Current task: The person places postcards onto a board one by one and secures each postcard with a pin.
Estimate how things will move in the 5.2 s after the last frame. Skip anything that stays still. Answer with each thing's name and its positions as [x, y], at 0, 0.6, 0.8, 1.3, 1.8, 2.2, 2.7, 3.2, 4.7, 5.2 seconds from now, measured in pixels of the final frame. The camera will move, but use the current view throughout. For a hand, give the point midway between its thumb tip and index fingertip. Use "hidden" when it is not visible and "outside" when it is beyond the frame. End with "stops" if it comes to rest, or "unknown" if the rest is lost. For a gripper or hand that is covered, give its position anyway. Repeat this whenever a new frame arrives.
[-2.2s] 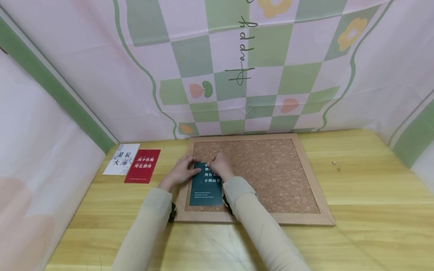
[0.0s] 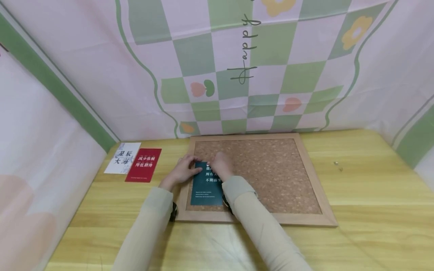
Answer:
right hand: [219, 164] [221, 163] [221, 163] [220, 163] [220, 164] [220, 164] [221, 164] [217, 169] [306, 158] [311, 161]

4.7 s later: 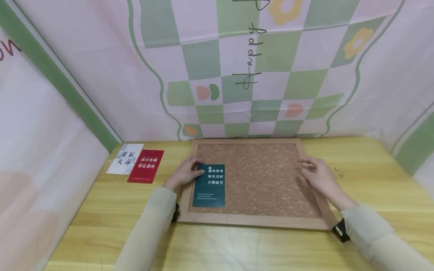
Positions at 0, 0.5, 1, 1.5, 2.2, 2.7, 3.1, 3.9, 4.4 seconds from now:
left hand: [213, 166] [213, 167] [213, 166] [213, 166] [209, 162] [185, 159] [163, 163] [153, 170] [156, 172]

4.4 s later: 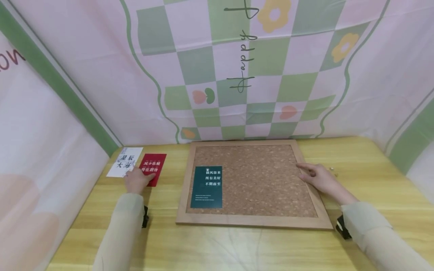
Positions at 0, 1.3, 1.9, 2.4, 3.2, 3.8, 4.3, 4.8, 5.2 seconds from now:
red postcard: [150, 169] [152, 167] [161, 154] [184, 149] [223, 160] [242, 173] [242, 175] stops
left hand: [155, 175] [155, 164] [161, 156] [183, 149] [222, 160] [243, 174] [243, 176] stops

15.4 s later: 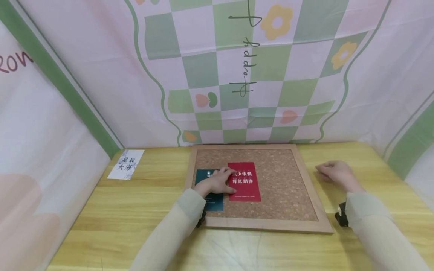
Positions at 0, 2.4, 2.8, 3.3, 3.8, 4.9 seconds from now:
small metal pushpin: [317, 168] [244, 163] stops
right hand: [327, 170] [254, 159] [251, 161] stops

